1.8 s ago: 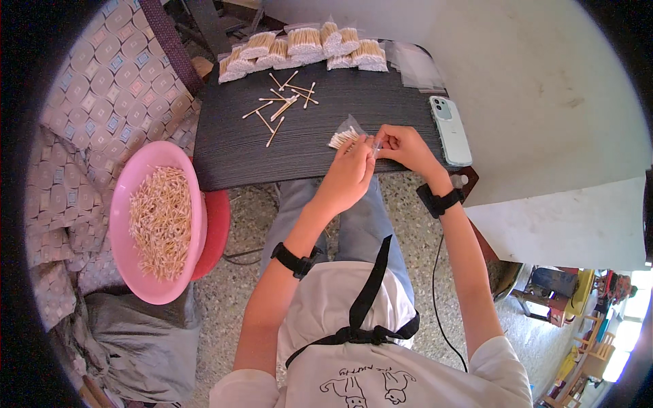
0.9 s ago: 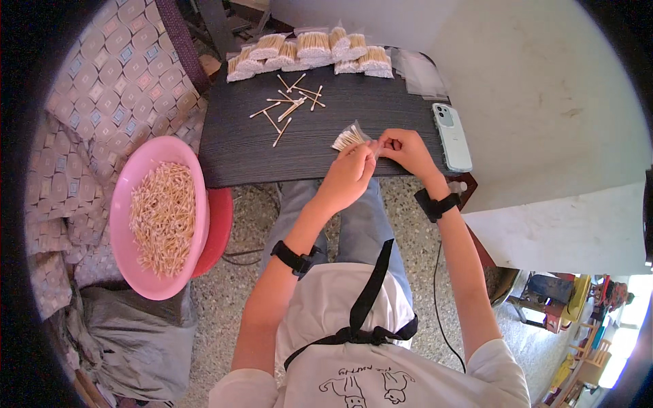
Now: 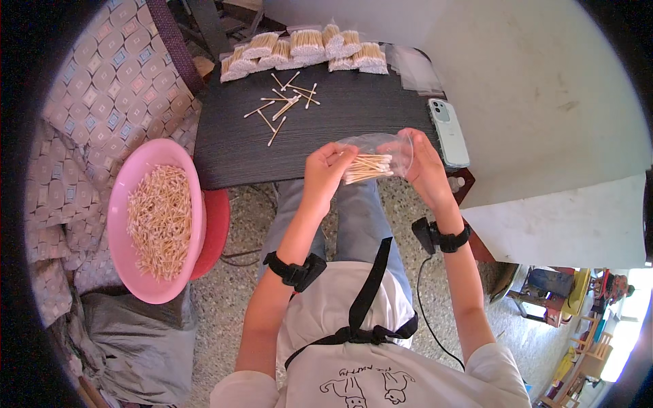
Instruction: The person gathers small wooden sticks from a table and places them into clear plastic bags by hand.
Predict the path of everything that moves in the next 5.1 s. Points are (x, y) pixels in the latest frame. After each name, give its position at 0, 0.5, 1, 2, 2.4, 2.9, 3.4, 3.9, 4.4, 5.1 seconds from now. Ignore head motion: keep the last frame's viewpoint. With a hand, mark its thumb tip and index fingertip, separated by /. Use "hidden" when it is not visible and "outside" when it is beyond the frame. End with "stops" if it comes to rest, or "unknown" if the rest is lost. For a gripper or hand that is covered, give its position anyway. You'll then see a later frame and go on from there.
clear plastic bag of cotton swabs: (373, 159) (369, 162) (370, 172) (373, 170) (373, 169) (362, 179) (366, 181) (364, 185) (357, 174) (354, 182)
left hand: (353, 149)/(356, 152) (361, 164)/(361, 161) (351, 158)/(355, 169) (355, 177)/(356, 170) (345, 169)/(350, 164) (340, 158)/(341, 159) (346, 176)/(342, 185) (341, 180)/(361, 172) (337, 169)/(350, 173) (334, 167)/(352, 182)
right hand: (413, 137)/(397, 134) (379, 167)/(381, 140) (378, 169)/(378, 165) (382, 165)/(389, 169) (377, 169)/(383, 168) (369, 179)/(368, 175) (371, 177)/(371, 175) (365, 178)/(360, 180) (372, 170)/(366, 169) (364, 179)/(351, 178)

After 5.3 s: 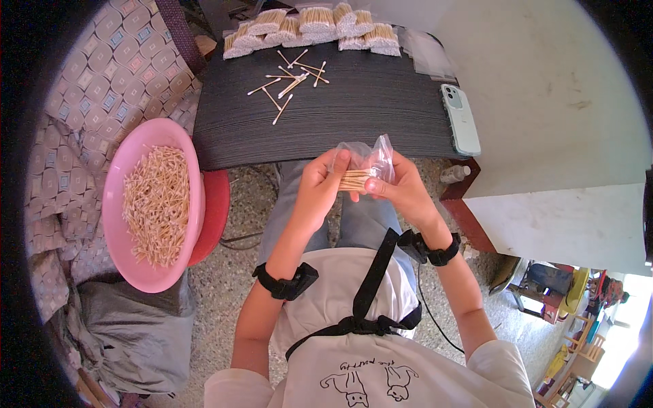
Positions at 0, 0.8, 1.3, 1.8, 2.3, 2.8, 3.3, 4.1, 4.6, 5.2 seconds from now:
clear plastic bag of cotton swabs: (362, 167) (363, 164) (395, 109) (393, 107) (392, 107) (409, 108) stops
small bunch of wooden cotton swabs: (292, 83) (292, 83) (292, 83) (292, 83) (292, 83) (292, 83) (292, 83) (292, 83) (292, 83) (277, 86)
left hand: (345, 149)/(361, 166) (342, 146)/(345, 160) (274, 188)/(285, 194) (324, 187)/(319, 183) (283, 185)/(280, 188) (358, 185)/(353, 192) (298, 193)/(289, 186) (309, 204)/(304, 205) (303, 117)/(261, 81) (285, 104)/(266, 87)
right hand: (368, 176)/(361, 162) (368, 160)/(374, 161) (404, 110)/(410, 115) (404, 106)/(408, 112) (400, 107)/(407, 112) (418, 107)/(424, 106) (364, 200)/(370, 192) (372, 214)/(376, 213) (326, 123)/(336, 83) (273, 99)/(285, 52)

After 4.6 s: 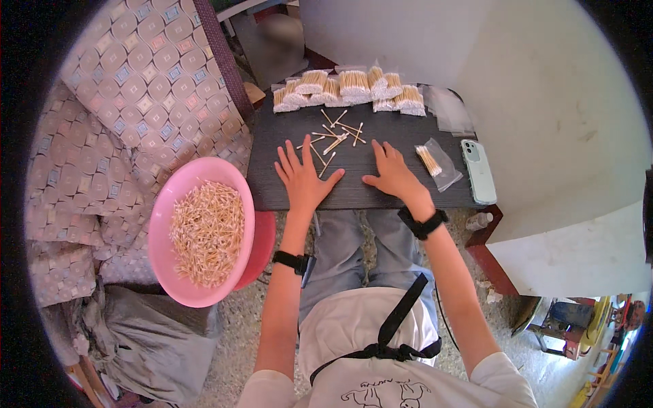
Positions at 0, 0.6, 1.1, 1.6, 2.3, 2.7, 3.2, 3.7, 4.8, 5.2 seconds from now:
small bunch of wooden cotton swabs: (333, 141) (321, 143) (331, 153) (339, 157) (356, 168) (347, 174) (346, 174) (345, 174) (356, 171) (351, 175)
left hand: (343, 171)/(307, 136) (328, 159)/(311, 142) (330, 159)/(318, 135) (329, 161)/(330, 142) (341, 174)/(348, 163) (349, 181)/(352, 153) (347, 150)/(350, 150) (329, 153)/(337, 151) (333, 144)/(348, 148) (338, 146)/(345, 151)
right hand: (363, 177)/(372, 141) (316, 153)/(326, 110) (341, 158)/(329, 148) (353, 161)/(341, 147) (370, 199)/(369, 160) (362, 183)/(349, 164) (356, 182)/(342, 170) (355, 176)/(348, 162) (371, 166)/(366, 152) (355, 168)/(347, 160)

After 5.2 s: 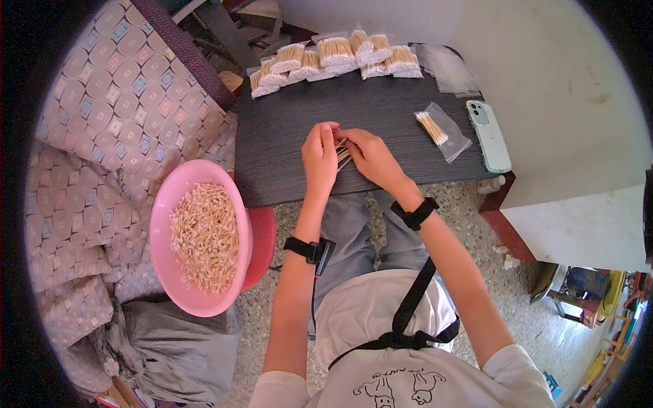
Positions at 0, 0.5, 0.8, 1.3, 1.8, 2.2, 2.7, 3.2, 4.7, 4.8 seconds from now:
small bunch of wooden cotton swabs: (344, 154) (349, 154) (351, 156) (346, 156) (349, 161) (347, 163) (350, 160) (349, 162) (388, 223) (388, 225)
left hand: (326, 124)/(335, 127) (337, 127)/(344, 129) (335, 127)/(343, 130) (329, 126)/(342, 129) (327, 124)/(338, 127) (315, 123)/(333, 120) (351, 172)/(344, 144) (340, 167)/(339, 162) (384, 221)/(389, 202) (384, 223)/(389, 207)
right hand: (349, 145)/(339, 138) (347, 151)/(340, 141) (349, 152)/(346, 144) (347, 147)/(342, 144) (351, 142)/(342, 137) (349, 135)/(342, 129) (359, 169)/(352, 145) (361, 167)/(360, 163) (385, 229)/(387, 214) (386, 234)/(389, 217)

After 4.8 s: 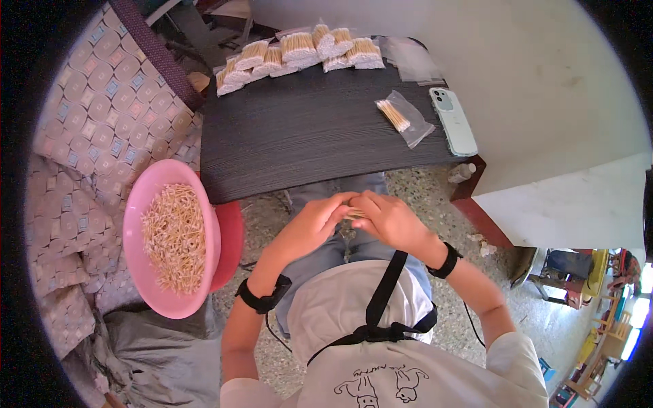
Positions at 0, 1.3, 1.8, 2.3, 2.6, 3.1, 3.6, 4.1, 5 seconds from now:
clear plastic bag of cotton swabs: (403, 118) (403, 118) (403, 118) (392, 122) (352, 137) (342, 141) (345, 141) (347, 143) (336, 141)
small bunch of wooden cotton swabs: (353, 213) (363, 221) (432, 158) (401, 123) (365, 140) (378, 157) (391, 169) (382, 164) (374, 154)
left hand: (349, 211)/(354, 195) (361, 204)/(349, 218) (390, 167)/(390, 164) (376, 202)/(379, 199) (359, 175)/(353, 162) (368, 175)/(358, 165) (365, 170)/(360, 168) (366, 168)/(359, 166) (359, 159)/(357, 151)
right hand: (351, 222)/(353, 205) (362, 228)/(369, 222) (432, 170)/(438, 175) (404, 126)/(413, 132) (370, 145)/(379, 147) (385, 163)/(395, 168) (396, 176)/(403, 184) (386, 172)/(396, 178) (375, 160)/(386, 168)

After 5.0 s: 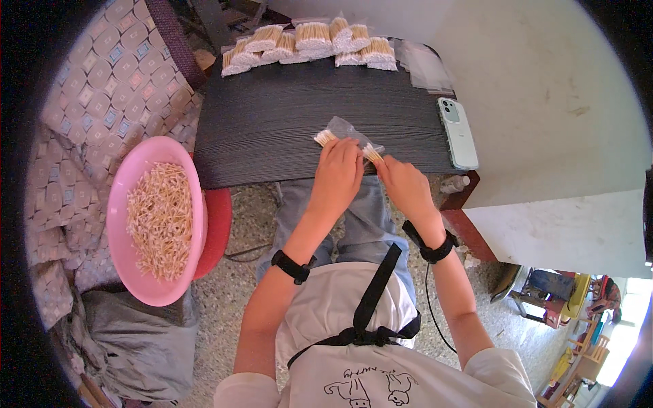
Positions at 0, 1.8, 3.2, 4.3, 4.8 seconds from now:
left hand: (360, 159)/(358, 150) (359, 165)/(362, 137) (354, 160)/(359, 141) (351, 149)/(353, 129) (350, 149)/(352, 132)
right hand: (376, 162)/(385, 171) (356, 162)/(371, 130) (374, 159)/(377, 154) stops

